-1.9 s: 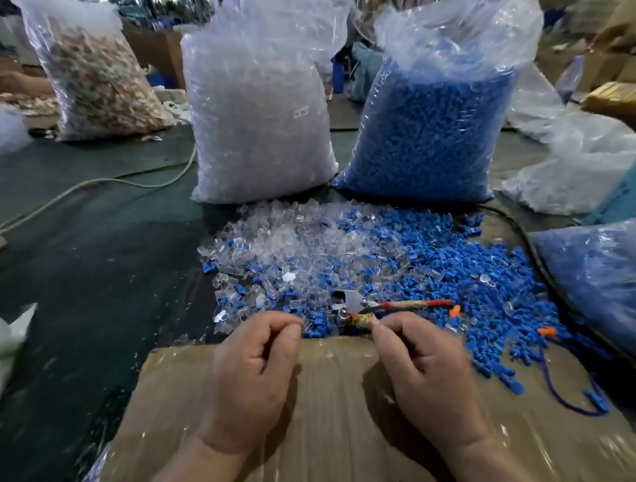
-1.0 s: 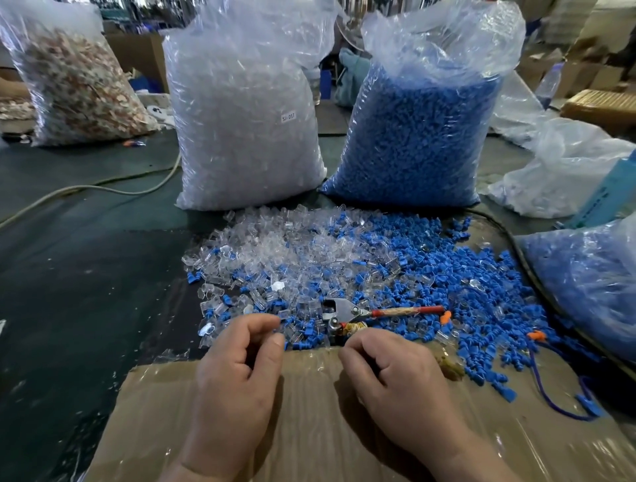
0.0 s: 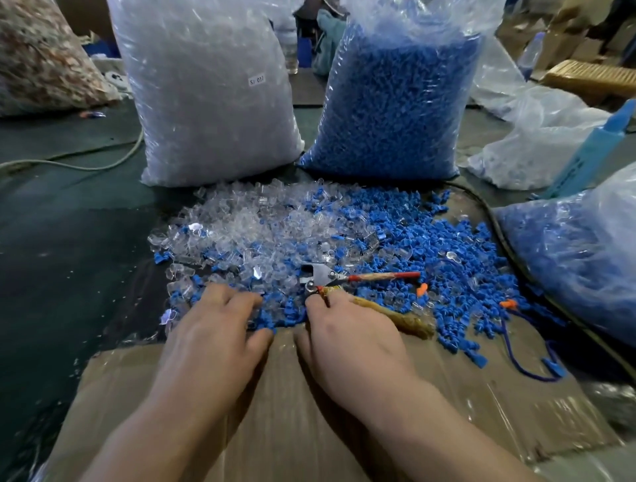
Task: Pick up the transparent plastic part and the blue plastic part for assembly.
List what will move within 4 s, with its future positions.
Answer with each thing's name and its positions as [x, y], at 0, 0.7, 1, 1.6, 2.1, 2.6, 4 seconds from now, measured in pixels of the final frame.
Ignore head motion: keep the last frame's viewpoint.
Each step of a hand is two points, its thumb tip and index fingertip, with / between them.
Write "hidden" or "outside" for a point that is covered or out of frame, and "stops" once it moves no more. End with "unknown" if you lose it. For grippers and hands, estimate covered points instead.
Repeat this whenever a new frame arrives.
small blue and clear plastic part: hidden hidden hidden [280, 308] [275, 309] [268, 298] [271, 298]
left hand: [272, 323]/[263, 290] [260, 319]/[271, 302] [258, 300]/[265, 284] [258, 300]/[262, 279] [274, 318]/[277, 298] [262, 303]/[266, 298] [274, 309]/[272, 299]
right hand: [305, 322]/[309, 300] [296, 310]/[300, 309] [296, 300]/[304, 303] [288, 297]/[285, 302] [273, 310]/[278, 313] [294, 289]/[290, 284] [340, 308]/[347, 263]

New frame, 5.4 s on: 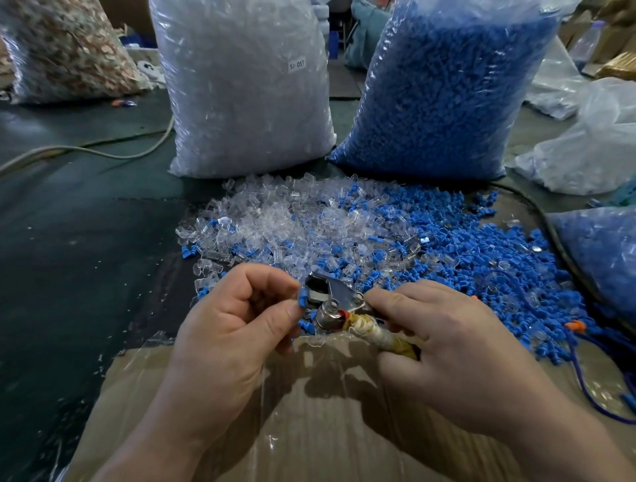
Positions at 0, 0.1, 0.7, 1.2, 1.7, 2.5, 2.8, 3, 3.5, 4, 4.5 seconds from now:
metal pliers with red and yellow handles: [353, 313] [353, 314] [357, 318] [361, 321] [396, 277] [417, 279] stops
small blue and clear plastic part: [302, 297] [304, 298] [311, 300] [313, 305] [312, 318] [326, 322] [346, 333] [339, 376] [326, 399] stops
left hand: [299, 310]/[303, 293] [299, 313]/[303, 296] [310, 315]/[309, 293] [316, 323]/[312, 299] [304, 324]/[309, 317] [324, 320]/[317, 347] [347, 341]/[344, 337] [347, 384]/[346, 357] [330, 350]/[320, 287] [328, 325]/[323, 298] [308, 307]/[308, 313]
right hand: [373, 357]/[351, 295] [371, 359]/[353, 298] [376, 361]/[349, 291] [376, 367]/[352, 310] [397, 311]/[415, 264] [333, 334]/[349, 346] [348, 357]/[360, 380] [348, 362]/[374, 397] [306, 333]/[337, 311] [336, 302]/[337, 295] [329, 319]/[337, 308]

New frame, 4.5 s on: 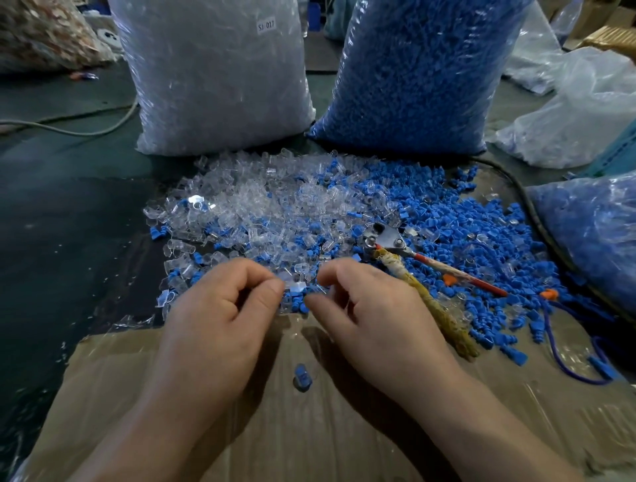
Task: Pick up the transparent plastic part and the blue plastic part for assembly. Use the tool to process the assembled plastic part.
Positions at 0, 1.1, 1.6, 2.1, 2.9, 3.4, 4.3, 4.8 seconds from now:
metal pliers with red and yellow handles: [396, 253] [396, 253] [396, 253] [396, 253] [363, 247] [330, 289] [328, 302] [331, 301]
small blue and clear plastic part: hidden [304, 294] [300, 289] [289, 290] [277, 275] [275, 278] [283, 282] [283, 287]
left hand: [281, 284]/[281, 291] [297, 302]/[298, 304] [301, 299]/[302, 284] [287, 301]/[284, 291] [276, 289]/[274, 271] [268, 287]/[270, 271] [276, 299]/[276, 277] [275, 299]/[277, 278]
right hand: [303, 296]/[313, 285] [335, 285]/[308, 278] [307, 295]/[303, 294] [351, 283]/[359, 221] [364, 284]/[361, 242] [349, 326]/[338, 270] [344, 340]/[327, 281] [345, 337]/[331, 278]

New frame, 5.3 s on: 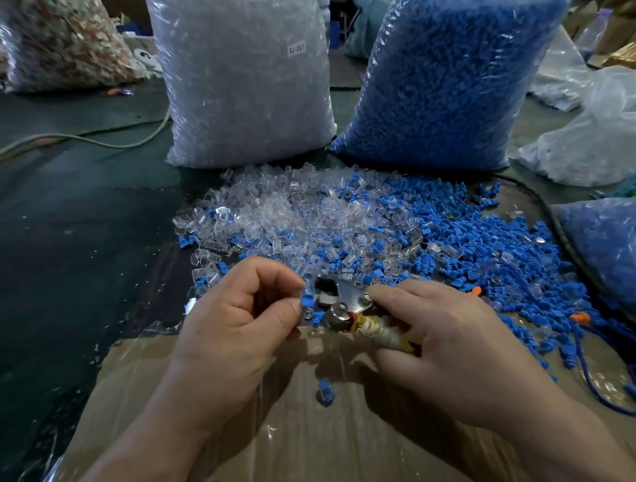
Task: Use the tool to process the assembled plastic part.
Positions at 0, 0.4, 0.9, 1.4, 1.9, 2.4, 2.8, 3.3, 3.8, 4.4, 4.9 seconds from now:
metal pliers with red and yellow handles: [360, 313] [390, 281] [397, 276] stops
small blue and clear plastic part: [307, 299] [316, 316] [337, 312] [347, 321] [358, 415] stops
left hand: [301, 302]/[303, 286] [304, 321]/[310, 311] [333, 310]/[334, 299] [359, 321]/[340, 331] [344, 368]/[337, 349] [314, 328]/[315, 314] [314, 329]/[317, 311] [298, 318]/[283, 276] [298, 309]/[306, 299] [297, 295]/[307, 280] [323, 300]/[311, 290]
right hand: [368, 351]/[354, 296] [379, 305]/[392, 260] [339, 326]/[345, 333] [350, 350]/[368, 370] [321, 338]/[347, 298] [317, 317]/[339, 319] [329, 303]/[339, 308] [345, 289]/[335, 282] [336, 294]/[329, 282] [335, 303]/[319, 298] [336, 303]/[324, 293]

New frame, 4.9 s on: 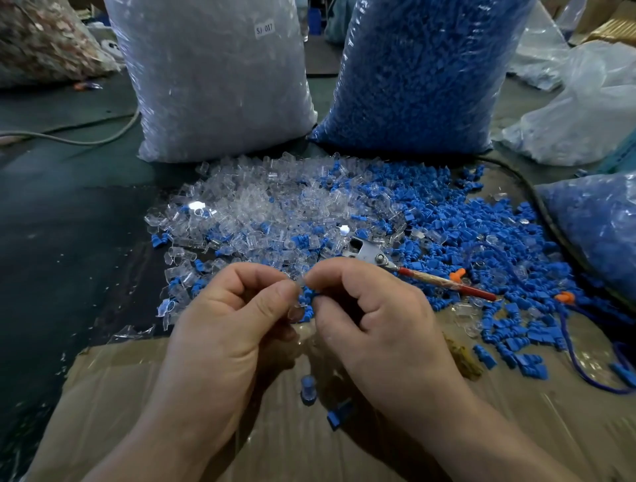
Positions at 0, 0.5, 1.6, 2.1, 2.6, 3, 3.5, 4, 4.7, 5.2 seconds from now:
metal pliers with red and yellow handles: [379, 262] [379, 262] [387, 253] [328, 290] [326, 295] [324, 294] [358, 265] stops
small blue and clear plastic part: [304, 293] [308, 297] [278, 290] [272, 276] [281, 284] [275, 285] [297, 305] [313, 296] [272, 347] [324, 437]
left hand: [298, 294]/[288, 284] [310, 305]/[313, 275] [276, 299]/[281, 287] [268, 298]/[274, 273] [280, 296]/[281, 279] [273, 290]/[273, 273] [298, 303]/[301, 280] [304, 293]/[320, 293] [290, 335]/[271, 331] [294, 318]/[287, 263]
right hand: [314, 297]/[300, 287] [312, 307]/[299, 274] [396, 268]/[404, 250] [351, 333]/[332, 273] [340, 339]/[326, 277] [331, 333]/[333, 293] [351, 288]/[374, 245] [320, 296]/[326, 303] [322, 317]/[340, 326] [279, 324]/[301, 290]

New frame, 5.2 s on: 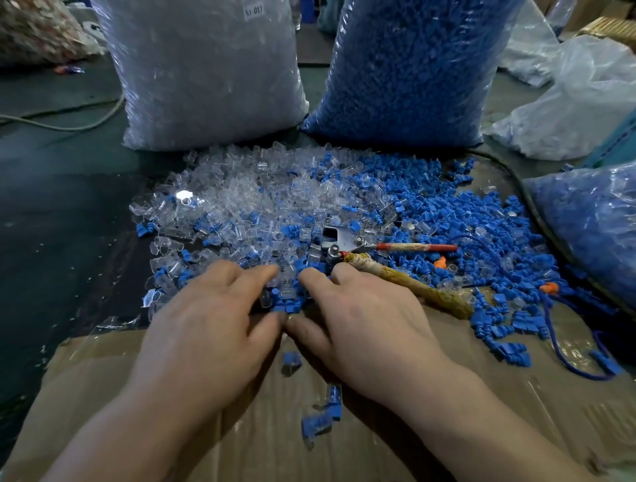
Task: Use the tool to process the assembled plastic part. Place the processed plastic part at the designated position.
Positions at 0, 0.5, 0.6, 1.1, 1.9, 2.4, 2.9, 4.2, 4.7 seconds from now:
metal pliers with red and yellow handles: [356, 251] [356, 251] [356, 251] [356, 251] [356, 251] [356, 251] [360, 255] [332, 280] [351, 236]
small blue and clear plastic part: hidden hidden hidden [300, 281] [299, 283] [306, 290] [281, 276] [280, 268] [300, 288]
left hand: [290, 306]/[282, 252] [291, 295]/[294, 293] [287, 293]/[290, 285] [317, 298]/[299, 269] [300, 295]/[304, 278] [310, 296]/[300, 278] [280, 292]/[282, 276] [275, 279]/[276, 266] [297, 291]/[298, 266]
right hand: [276, 312]/[297, 278] [298, 292]/[310, 295] [301, 285]/[309, 286] [293, 291]/[292, 287] [308, 287]/[298, 282] [323, 290]/[307, 265] [365, 278]/[380, 236] [344, 318]/[334, 279] [329, 278]/[339, 255]

